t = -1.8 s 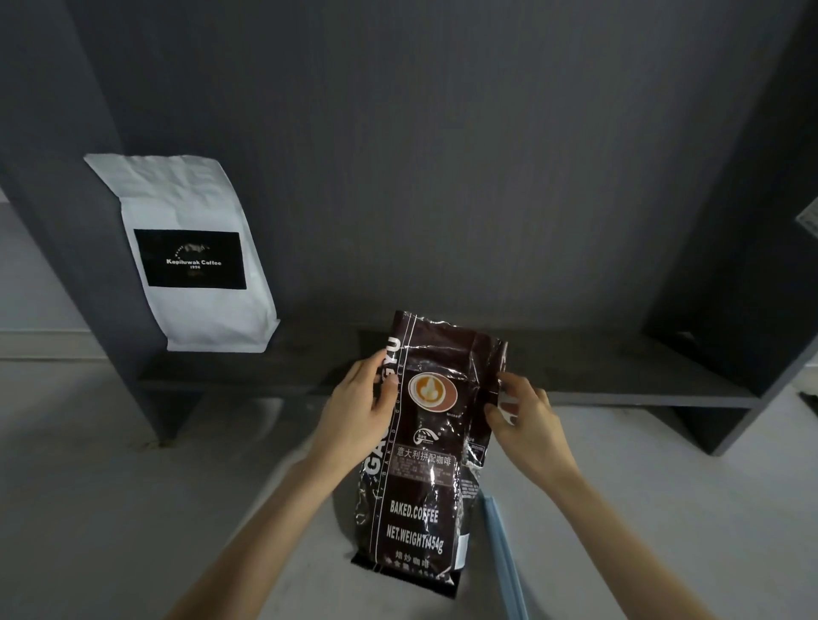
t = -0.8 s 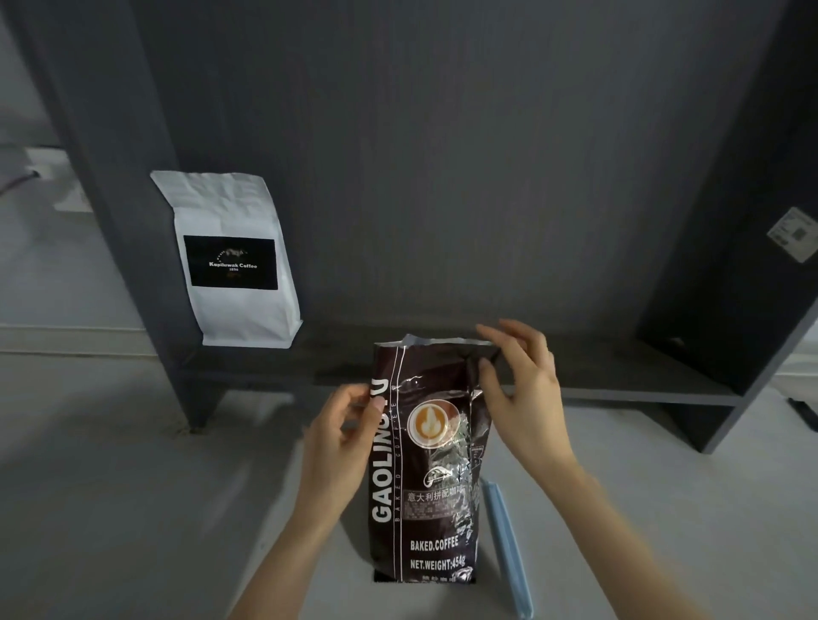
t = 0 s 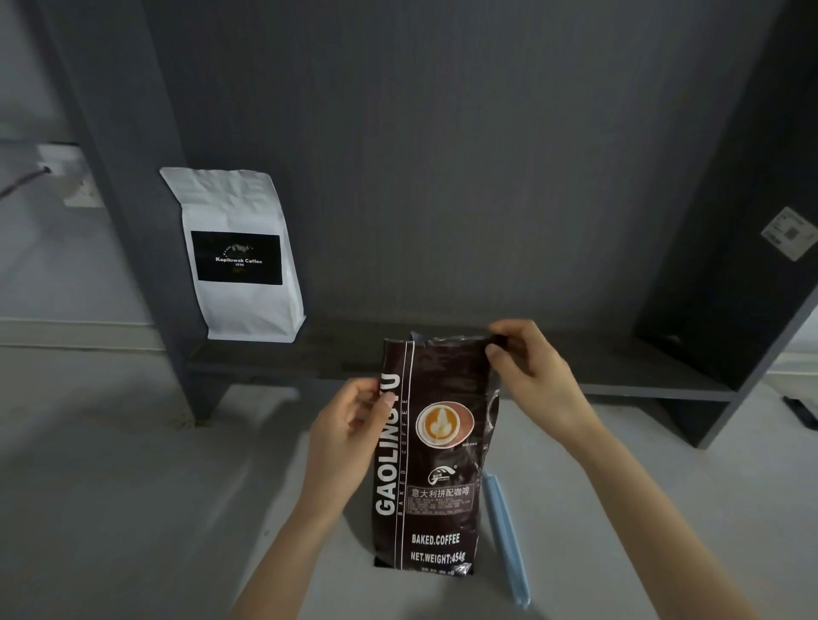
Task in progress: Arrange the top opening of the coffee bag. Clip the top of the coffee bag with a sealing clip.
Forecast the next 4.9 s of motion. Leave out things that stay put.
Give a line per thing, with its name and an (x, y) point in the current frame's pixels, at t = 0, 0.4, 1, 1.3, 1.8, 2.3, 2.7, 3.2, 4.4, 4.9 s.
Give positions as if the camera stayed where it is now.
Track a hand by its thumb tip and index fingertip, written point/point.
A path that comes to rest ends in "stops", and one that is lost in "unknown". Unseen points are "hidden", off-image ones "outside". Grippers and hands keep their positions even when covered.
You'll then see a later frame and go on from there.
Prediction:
dark brown coffee bag: (435, 455) (436, 451) (441, 456) (437, 476) (437, 486) (433, 487) (434, 486) (434, 492) (427, 489) (426, 488)
left hand: (393, 396)/(398, 390) (388, 395)/(399, 371) (400, 399)/(397, 371) (389, 406)/(402, 397) (381, 395)/(404, 399) (399, 424)/(402, 393) (402, 436)/(408, 415) (400, 438)/(404, 438) (407, 442)/(400, 428) (406, 442)/(400, 423)
right hand: (490, 343)/(485, 329) (473, 403)/(494, 366) (489, 410)/(484, 398) (493, 424)/(489, 414) (502, 422)/(481, 419) (480, 442)/(481, 406) (480, 443)/(477, 434) (484, 444)/(485, 443) (505, 487)/(509, 467) (506, 533)/(513, 509)

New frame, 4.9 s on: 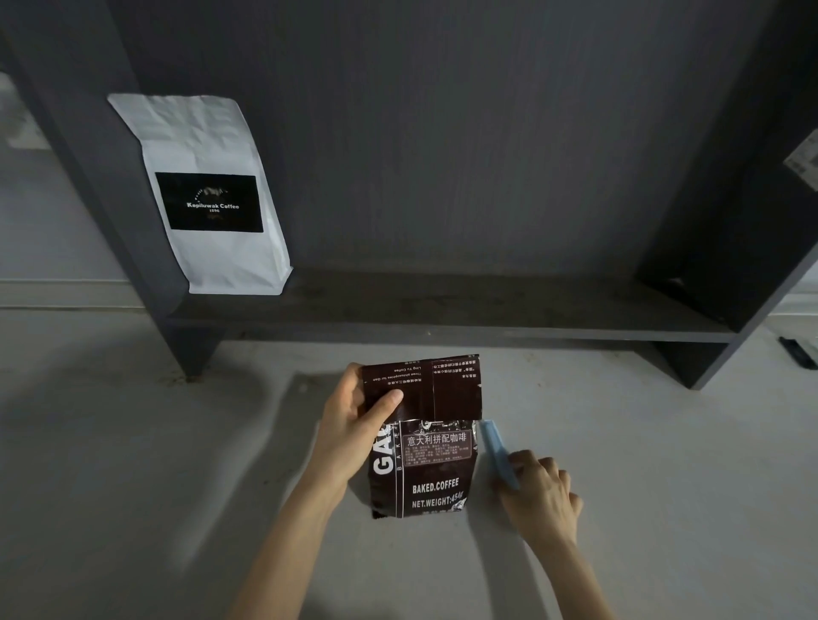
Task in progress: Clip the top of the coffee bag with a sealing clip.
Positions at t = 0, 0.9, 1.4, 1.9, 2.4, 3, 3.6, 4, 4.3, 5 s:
light blue sealing clip: (506, 473) (491, 350) (455, 405) (450, 403) (461, 416) (459, 411) (466, 417) (478, 397) (511, 344) (417, 385)
left hand: (402, 392)/(395, 373) (408, 389)/(404, 343) (403, 357)/(430, 346) (394, 352)/(426, 357) (381, 351)/(412, 356) (373, 343)/(405, 350) (372, 341)/(402, 348) (393, 365)/(381, 315) (400, 399)/(399, 369) (403, 401)/(409, 386)
right hand: (502, 474)/(510, 452) (500, 376)/(491, 343) (468, 414)/(447, 380) (467, 412)/(450, 377) (476, 444)/(468, 431) (488, 457)/(496, 452) (519, 478)/(494, 448) (522, 427)/(520, 420) (549, 381)/(550, 360) (465, 383)/(462, 341)

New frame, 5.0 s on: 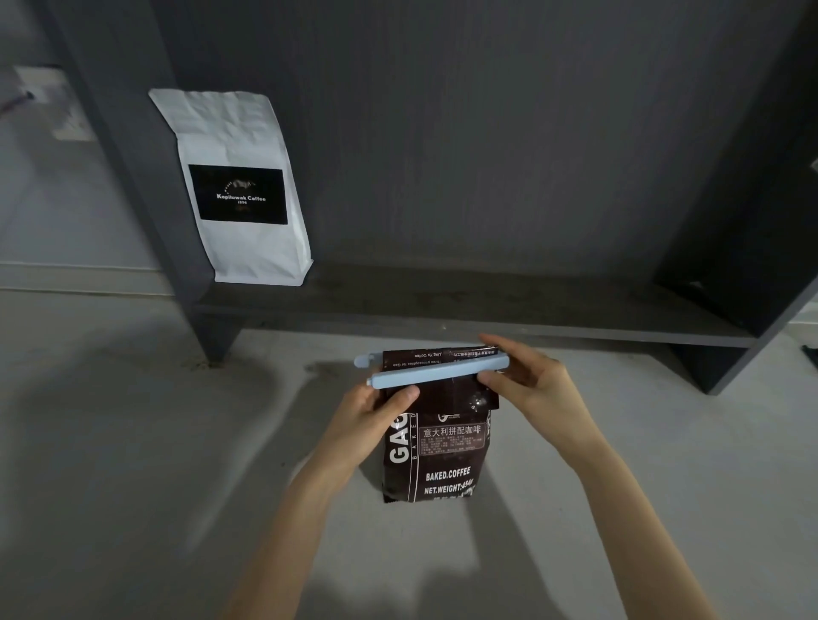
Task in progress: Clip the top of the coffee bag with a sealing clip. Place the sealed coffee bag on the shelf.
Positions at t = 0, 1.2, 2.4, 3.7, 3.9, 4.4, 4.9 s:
dark brown coffee bag: (437, 426) (438, 426) (440, 424) (442, 422) (439, 419) (436, 415) (418, 377)
light blue sealing clip: (436, 369) (439, 367) (444, 365) (445, 363) (440, 356) (434, 350) (411, 308)
left hand: (419, 388)/(426, 374) (405, 374)/(408, 346) (406, 368)/(410, 346) (397, 362)/(408, 341) (408, 395)/(404, 349) (404, 442)/(403, 396) (394, 400)/(389, 366)
right hand: (480, 374)/(479, 332) (484, 375)/(484, 351) (488, 374)/(488, 350) (489, 368)/(492, 345) (483, 384)/(491, 349) (472, 438)/(469, 409) (456, 394)/(452, 369)

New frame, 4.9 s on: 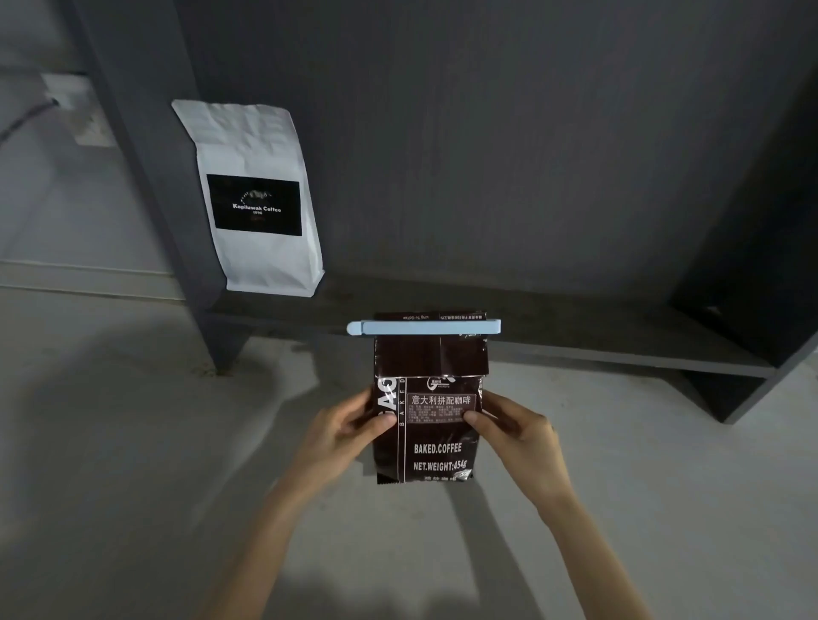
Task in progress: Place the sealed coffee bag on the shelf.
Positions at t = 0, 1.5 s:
dark brown coffee bag: (429, 398) (367, 242)
light blue sealing clip: (424, 327) (364, 176)
left hand: (405, 423)/(400, 385) (338, 260)/(345, 246)
right hand: (467, 416)/(463, 390) (397, 264)/(405, 244)

